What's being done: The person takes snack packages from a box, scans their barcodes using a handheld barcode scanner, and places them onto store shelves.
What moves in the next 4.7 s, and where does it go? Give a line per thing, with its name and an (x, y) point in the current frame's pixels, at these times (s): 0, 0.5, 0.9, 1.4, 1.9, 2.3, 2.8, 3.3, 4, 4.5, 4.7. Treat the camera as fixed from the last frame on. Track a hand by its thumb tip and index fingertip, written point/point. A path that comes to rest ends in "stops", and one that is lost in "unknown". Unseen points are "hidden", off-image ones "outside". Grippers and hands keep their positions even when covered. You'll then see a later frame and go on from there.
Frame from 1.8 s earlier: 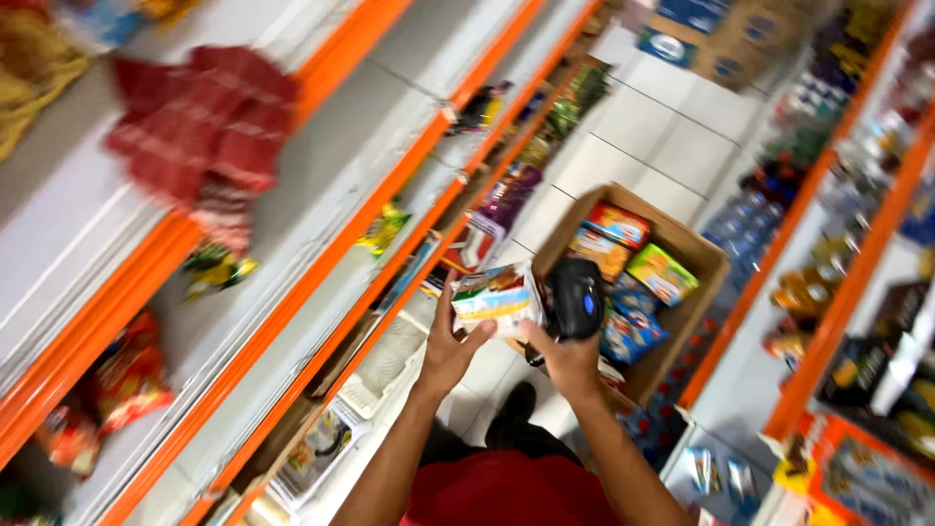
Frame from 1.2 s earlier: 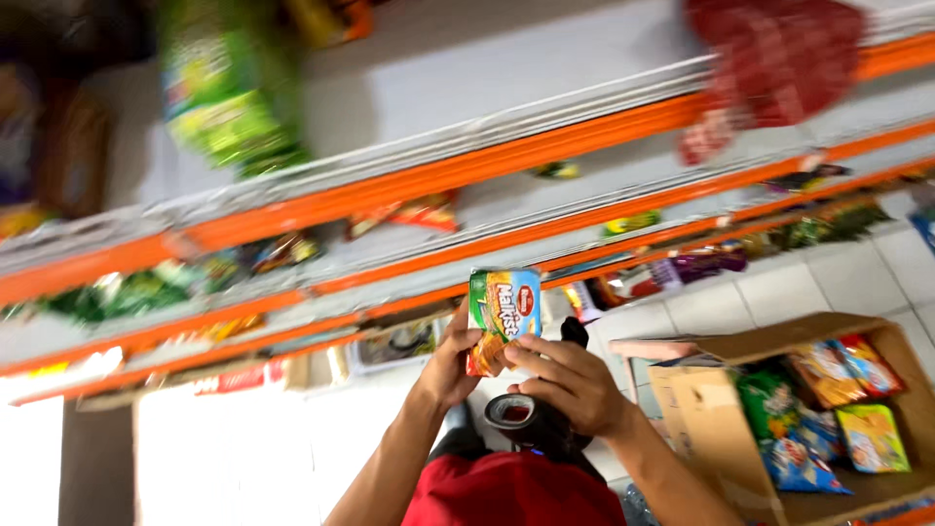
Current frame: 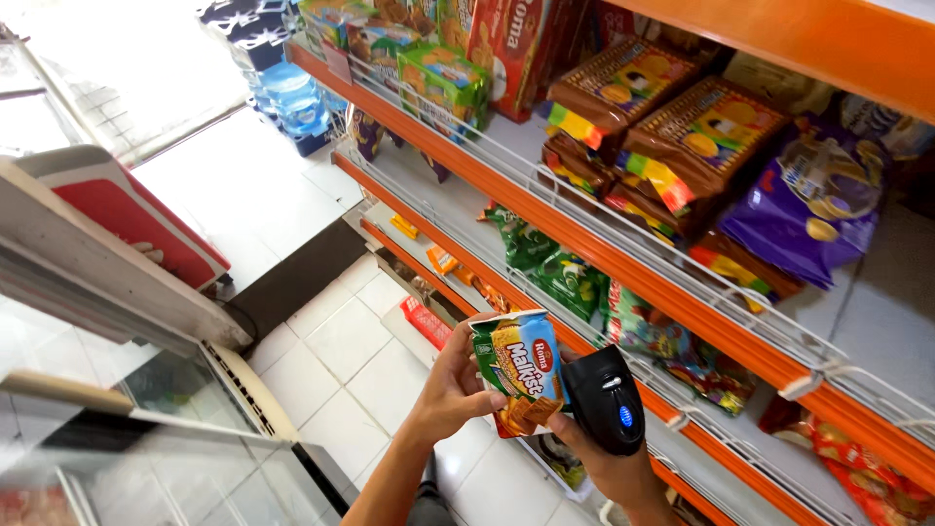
black handheld barcode scanner: (605, 399) (529, 237) (410, 123) (391, 26) (431, 16) (432, 15) (411, 51) (409, 51) (421, 34) (398, 11) (393, 9)
dark green and blue Malkist cracker pack: (519, 370) (404, 156) outside outside outside outside outside outside stops
dark green and blue Malkist cracker pack: (383, 44) (383, 44) (383, 44) (369, 20) outside outside outside outside outside outside outside
light green Malkist cracker pack: (333, 20) (333, 20) (333, 20) (333, 20) outside outside outside stops
left hand: (504, 401)/(497, 315) (406, 219)/(428, 165) (344, 74)/(345, 44) (367, 34)/(374, 10) (359, 7)/(369, 8) (361, 8)/outside (421, 29)/(443, 11) (417, 9)/(427, 8) outside (409, 24)/(417, 22) (408, 5)/(409, 7)
right hand: (555, 421)/(568, 369) (471, 251)/(499, 217) (417, 120)/(424, 72) (408, 19)/outside (440, 52)/(447, 6) (440, 52)/(460, 4) (411, 81)/(423, 32) (415, 73)/(424, 26) (421, 75)/(436, 32) (390, 43)/(410, 6) (374, 46)/(399, 10)

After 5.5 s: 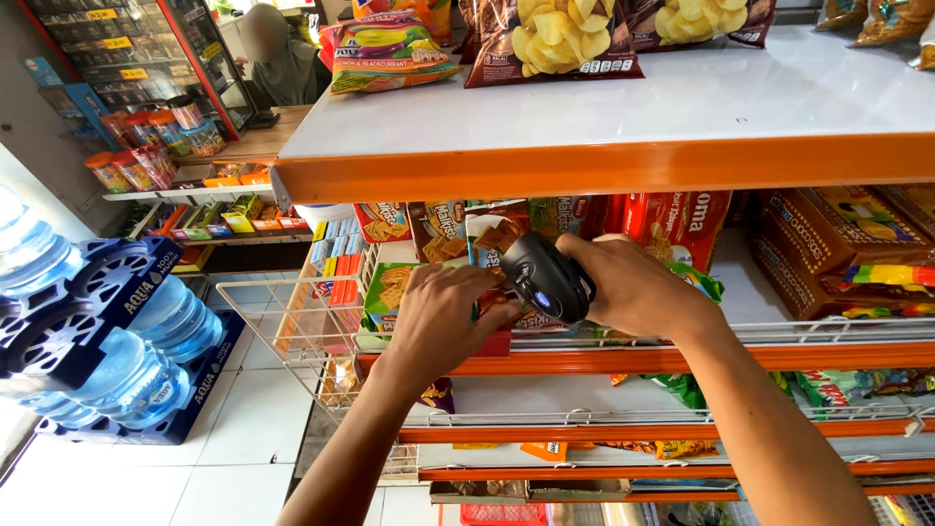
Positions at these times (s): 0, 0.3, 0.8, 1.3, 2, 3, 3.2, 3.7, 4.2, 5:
black handheld barcode scanner: (546, 278) (538, 289) (513, 340) (506, 349) (492, 355) (637, 333) (643, 319) (612, 343) (744, 316) (651, 333)
dark green and blue Malkist cracker pack: (494, 248) (494, 247) (506, 276) (508, 275) (507, 263) stops
light green Malkist cracker pack: (394, 295) (394, 295) (394, 295) (394, 295) (415, 304) (567, 281) (577, 269) (566, 259) (570, 231) (570, 231)
light green Malkist cracker pack: (694, 285) (694, 285) (694, 285) (694, 285) (694, 285) (694, 285) (694, 285) (694, 285) (715, 276) (610, 273)
left hand: (519, 307)/(495, 286) (508, 311)/(481, 285) (486, 320)/(472, 313) (460, 318)/(465, 286) (414, 341)/(385, 272) (555, 324)/(552, 264) (555, 301)/(565, 252) (548, 255)/(550, 225) (639, 318)/(621, 276) (559, 335)/(530, 324)
right hand: (564, 304)/(563, 269) (533, 303)/(526, 256) (549, 365)/(539, 305) (535, 371)/(530, 326) (501, 387)/(484, 325) (600, 363)/(610, 354) (612, 349)/(610, 329) (617, 370)/(628, 299) (726, 337)/(750, 317) (648, 364)/(655, 318)

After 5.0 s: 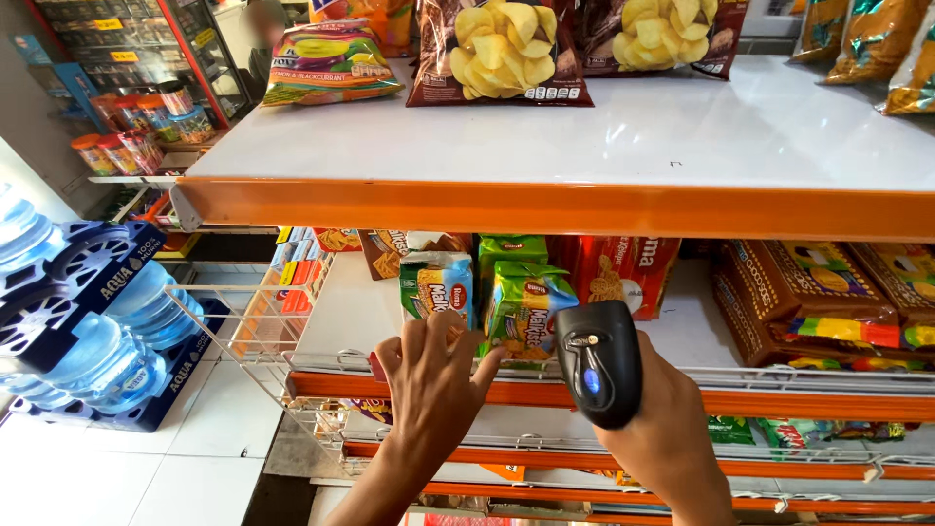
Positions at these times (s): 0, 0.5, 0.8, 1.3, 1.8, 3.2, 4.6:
black handheld barcode scanner: (599, 361) (522, 358) (525, 366) (637, 447) outside outside outside
light green Malkist cracker pack: (527, 308) (513, 296) (516, 301) (516, 301) hidden hidden hidden
left hand: (505, 358)/(476, 345) (479, 334)/(468, 340) (489, 340)/(474, 340) (544, 422)/(540, 420) outside outside outside
right hand: (594, 393)/(603, 346) (530, 392)/(541, 332) (530, 397)/(544, 334) (619, 460)/(646, 409) outside outside outside

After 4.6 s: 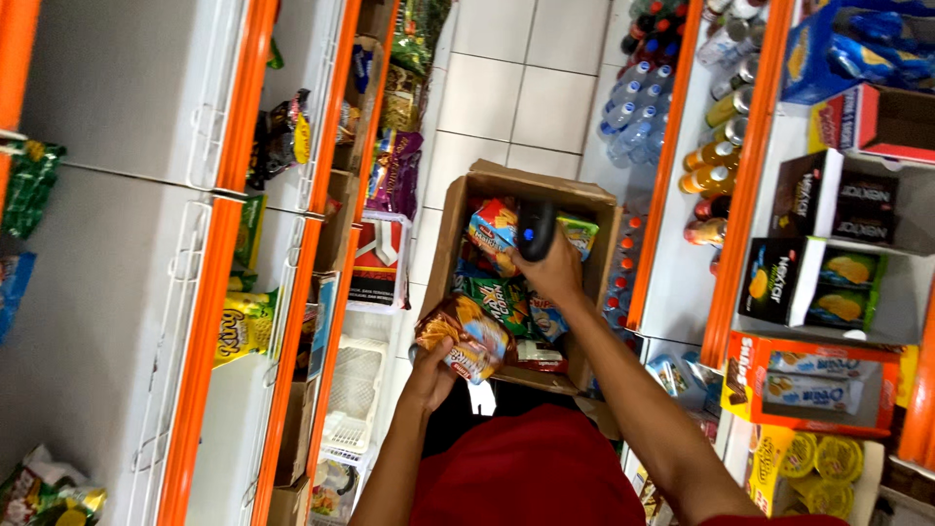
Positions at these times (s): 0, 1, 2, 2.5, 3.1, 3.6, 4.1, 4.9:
black handheld barcode scanner: (535, 228) (613, 300) (513, 364) (581, 293) (588, 324) (407, 442) outside outside
red Malkist cracker pack: (497, 234) (540, 275) (508, 292) (506, 322) (528, 380) outside outside outside
brown Malkist cracker pack: (463, 338) (470, 315) (440, 324) (424, 360) (402, 455) outside outside outside
left hand: (448, 336)/(457, 316) (443, 290)/(486, 286) (414, 291)/(464, 271) (406, 306)/(461, 281) (401, 348)/(449, 336) outside/(316, 484) outside outside
right hand: (512, 252)/(541, 226) (553, 309)/(588, 290) (500, 353)/(514, 334) (544, 323)/(552, 291) (560, 380)/(555, 324) (404, 501)/(386, 452) outside outside

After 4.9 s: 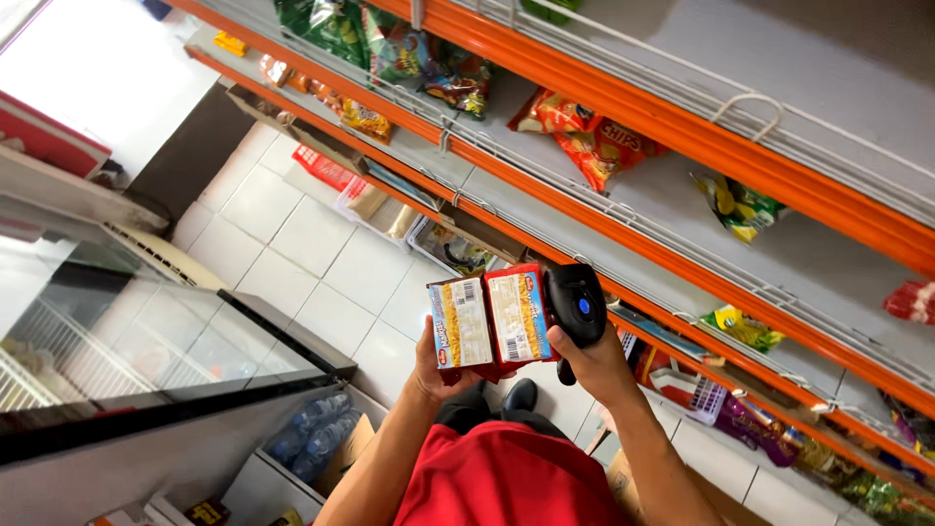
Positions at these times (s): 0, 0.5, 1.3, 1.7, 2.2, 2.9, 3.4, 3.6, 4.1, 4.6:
black handheld barcode scanner: (576, 302) (509, 238) (331, 210) (292, 183) (283, 160) (217, 87) (231, 52) (211, 29) (134, 3) (200, 29)
red Malkist cracker pack: (520, 314) (453, 277) (346, 210) (326, 218) (310, 198) (292, 162) (229, 91) (204, 69) outside (164, 47)
brown Malkist cracker pack: (460, 323) (402, 303) (299, 227) (280, 234) (267, 217) (247, 173) (207, 123) (181, 96) (156, 47) (149, 43)
left hand: (424, 319)/(481, 311) (363, 308)/(419, 273) (267, 226)/(309, 214) (247, 232)/(291, 219) (235, 213)/(275, 199) (214, 175)/(252, 160) (176, 123)/(214, 113) (149, 92)/(190, 86) (131, 43)/(167, 46) (140, 27)/(164, 31)
right hand: (550, 331)/(556, 308) (497, 281)/(498, 248) (336, 226)/(342, 213) (292, 208)/(291, 183) (278, 188)/(277, 165) (231, 103)/(213, 90) (218, 74)/(233, 74) (186, 52)/(212, 38) (119, 21)/outside (166, 42)/(198, 35)

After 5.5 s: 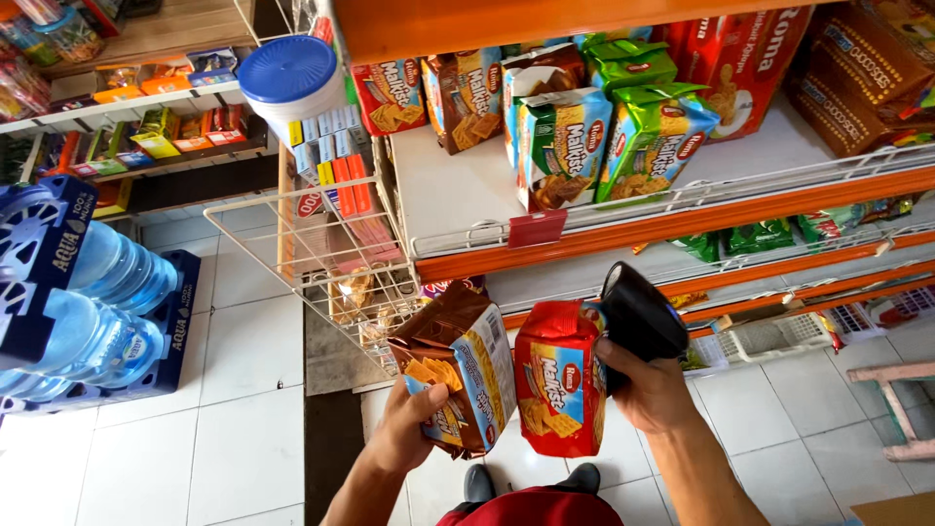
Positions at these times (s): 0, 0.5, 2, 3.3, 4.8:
black handheld barcode scanner: (640, 313) (584, 211) (501, 134) (597, 163) (536, 180)
red Malkist cracker pack: (561, 377) (485, 214) (403, 128) (417, 149) (387, 118)
brown Malkist cracker pack: (456, 368) (401, 297) (394, 230) (501, 164) (472, 145)
left hand: (435, 391)/(461, 348) (386, 353)/(403, 245) (365, 242)/(392, 203) (423, 183)/(370, 111) (480, 195)/(463, 157)
right hand: (602, 349)/(608, 305) (520, 226)/(555, 199) (477, 160)/(469, 120) (514, 193)/(576, 127) (517, 189)/(539, 128)

